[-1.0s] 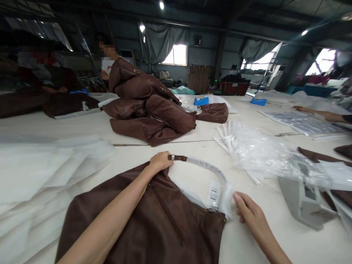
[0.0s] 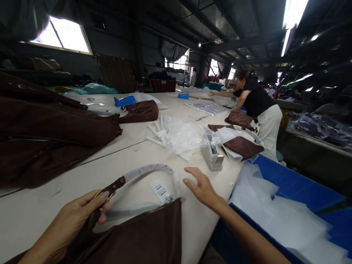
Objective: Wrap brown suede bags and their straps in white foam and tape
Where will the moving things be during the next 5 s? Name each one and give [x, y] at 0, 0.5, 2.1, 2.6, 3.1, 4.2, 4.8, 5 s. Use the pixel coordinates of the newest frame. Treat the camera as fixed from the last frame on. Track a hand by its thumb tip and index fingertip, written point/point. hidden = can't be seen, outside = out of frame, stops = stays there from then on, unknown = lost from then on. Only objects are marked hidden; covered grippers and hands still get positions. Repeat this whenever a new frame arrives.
brown suede shoulder bag: hidden [117, 261] hidden [119, 248] outside outside outside outside
small white foam sheet: [172, 188] [176, 185] hidden [173, 187] [172, 189] [171, 194] stops
small white foam sheet: hidden hidden hidden [197, 154] [193, 179] [118, 195] [107, 193] [110, 194]
right hand: [186, 179]/[184, 169] [197, 160]/[194, 160] [190, 154]/[193, 150] [199, 156]/[196, 158] [204, 182]/[203, 180] [117, 188]/[116, 187] [115, 190]/[118, 179] [116, 192]/[119, 182]

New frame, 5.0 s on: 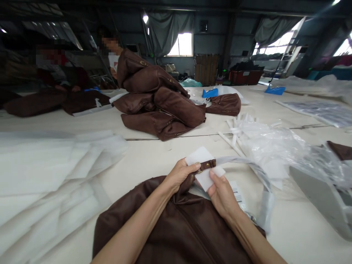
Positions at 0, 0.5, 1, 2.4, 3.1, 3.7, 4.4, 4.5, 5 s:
brown suede shoulder bag: [181, 229] [182, 231] [182, 226] [178, 217] [181, 216] [209, 214] [213, 216] [213, 217] [215, 214]
small white foam sheet: [266, 209] [260, 197] hidden [245, 192] [251, 198] [265, 198] [267, 200] [268, 200] [267, 197]
left hand: [205, 166]/[203, 164] [205, 169]/[204, 169] [204, 168]/[208, 173] [201, 172]/[208, 166] [207, 171]/[206, 179] [209, 166]/[205, 176] unknown
right hand: [210, 169]/[209, 160] [219, 182]/[214, 174] [204, 170]/[209, 172] [213, 170]/[206, 170] [210, 167]/[207, 175] [351, 208]/[346, 211] outside outside outside

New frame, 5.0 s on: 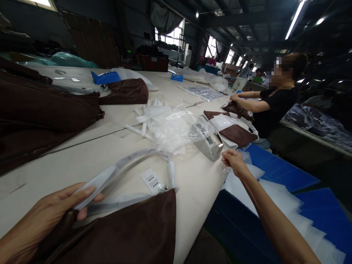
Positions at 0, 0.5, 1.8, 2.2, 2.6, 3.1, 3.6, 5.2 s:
brown suede shoulder bag: [121, 235] outside outside outside outside outside outside hidden
small white foam sheet: [172, 175] hidden [162, 187] [163, 186] [162, 186] [155, 185] [159, 187] hidden
small white foam sheet: [95, 186] [88, 194] [84, 192] [84, 191] [87, 195] [96, 197] [96, 194] hidden
piece of clear tape: [223, 152] [153, 171] [82, 202] [85, 200] [87, 202] [101, 199] [106, 191] hidden
left hand: [93, 183]/[97, 199] [89, 196]/[91, 206] [80, 193]/[86, 203] [80, 193]/[84, 203] [80, 195]/[89, 202] [87, 197]/[103, 193] [90, 195]/[94, 204] unknown
right hand: [220, 156]/[225, 161] [156, 168]/[161, 174] [83, 197]/[92, 205] [88, 200]/[96, 205] [83, 203]/[89, 205] [93, 198]/[104, 196] [103, 181]/[111, 185] [180, 192]/[177, 179]

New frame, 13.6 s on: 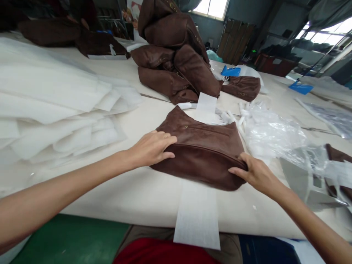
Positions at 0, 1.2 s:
right hand: [234, 168]/[246, 170] [224, 171]/[223, 171]

